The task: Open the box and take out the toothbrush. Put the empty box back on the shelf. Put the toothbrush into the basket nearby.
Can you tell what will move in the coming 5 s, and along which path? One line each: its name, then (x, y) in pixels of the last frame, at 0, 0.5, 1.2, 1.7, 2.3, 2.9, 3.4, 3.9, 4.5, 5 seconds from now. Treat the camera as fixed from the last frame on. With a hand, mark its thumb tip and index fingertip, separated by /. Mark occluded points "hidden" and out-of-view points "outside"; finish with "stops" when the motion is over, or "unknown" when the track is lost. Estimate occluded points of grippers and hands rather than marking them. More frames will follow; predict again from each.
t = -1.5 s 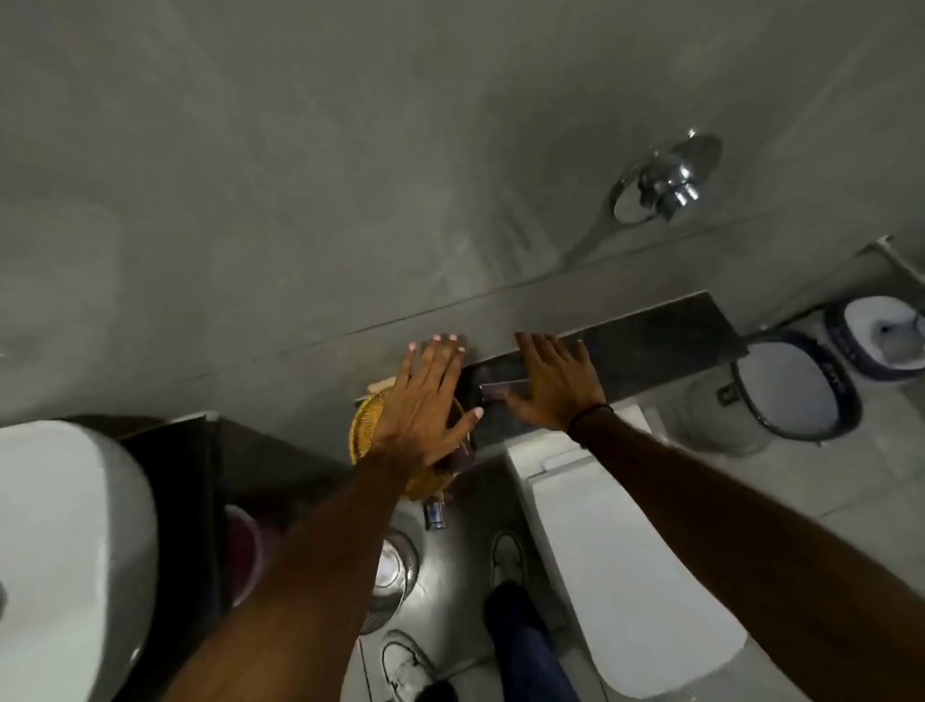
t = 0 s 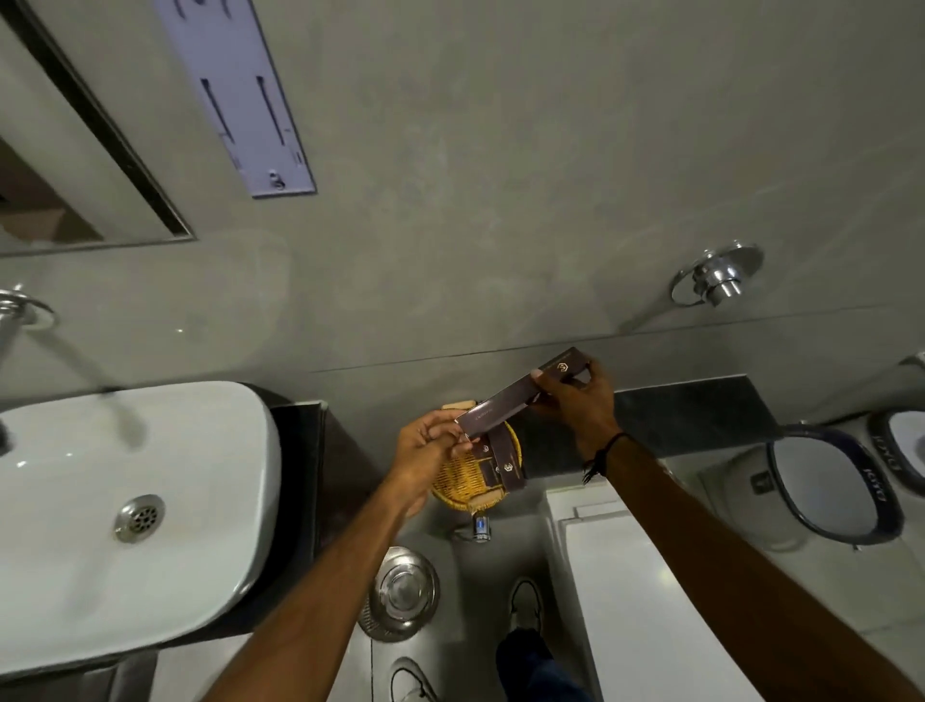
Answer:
long brown rectangular box: (523, 392) (524, 366) (521, 324) (562, 278) (509, 411) (451, 534) (405, 578) (405, 578) (405, 578) hidden
white toothbrush: hidden hidden hidden (475, 361) (435, 378) (425, 433) (410, 464) (440, 451) (465, 448) (455, 455)
small blue and white toothpaste tube: hidden hidden hidden (463, 387) (407, 405) (394, 452) (380, 482) (419, 473) (438, 447) (433, 448)
left hand: (463, 438)/(467, 418) (454, 414)/(456, 401) (463, 376)/(479, 385) (453, 371)/(469, 383) (389, 382)/(395, 407) (382, 426)/(384, 453) (369, 454)/(372, 481) (412, 446)/(409, 464) (432, 445)/(426, 451) (444, 458)/(434, 456)
right hand: (537, 377)/(569, 356) (534, 356)/(571, 330) (515, 309)/(555, 254) (564, 253)/(617, 212) (515, 397)/(540, 386) (398, 549)/(409, 558) (436, 526)/(436, 533) (463, 440)/(459, 446) (476, 459)/(475, 460) (464, 468)/(466, 469)

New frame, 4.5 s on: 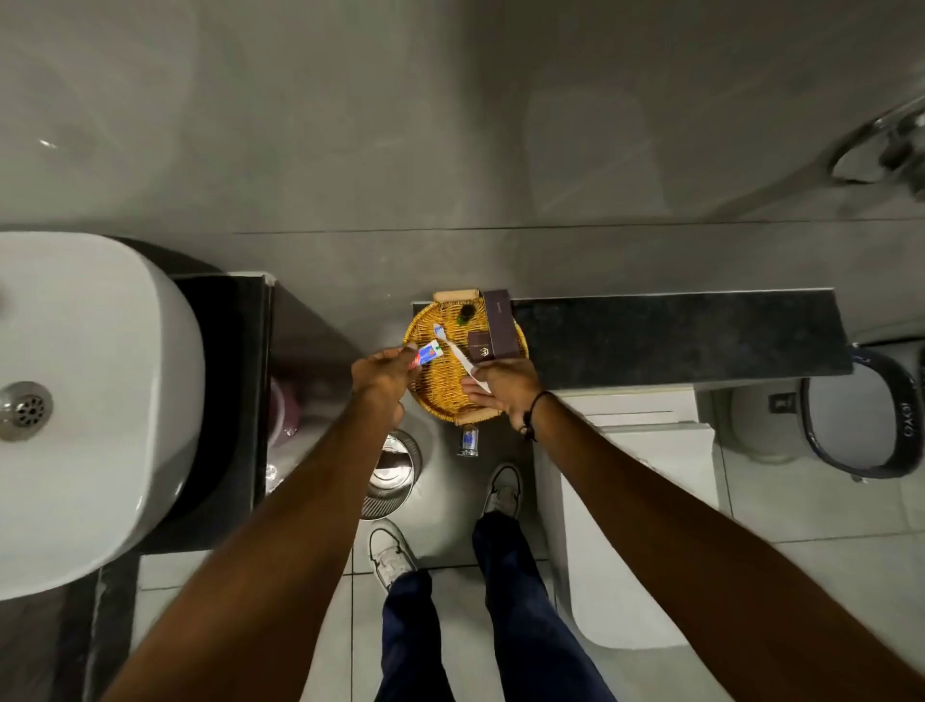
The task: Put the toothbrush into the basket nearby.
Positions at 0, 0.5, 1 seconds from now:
left hand: (419, 349)/(411, 357) (434, 365)/(422, 360) (441, 370)/(429, 356)
right hand: (474, 374)/(473, 373) (457, 381)/(460, 381) (465, 378)/(474, 370)

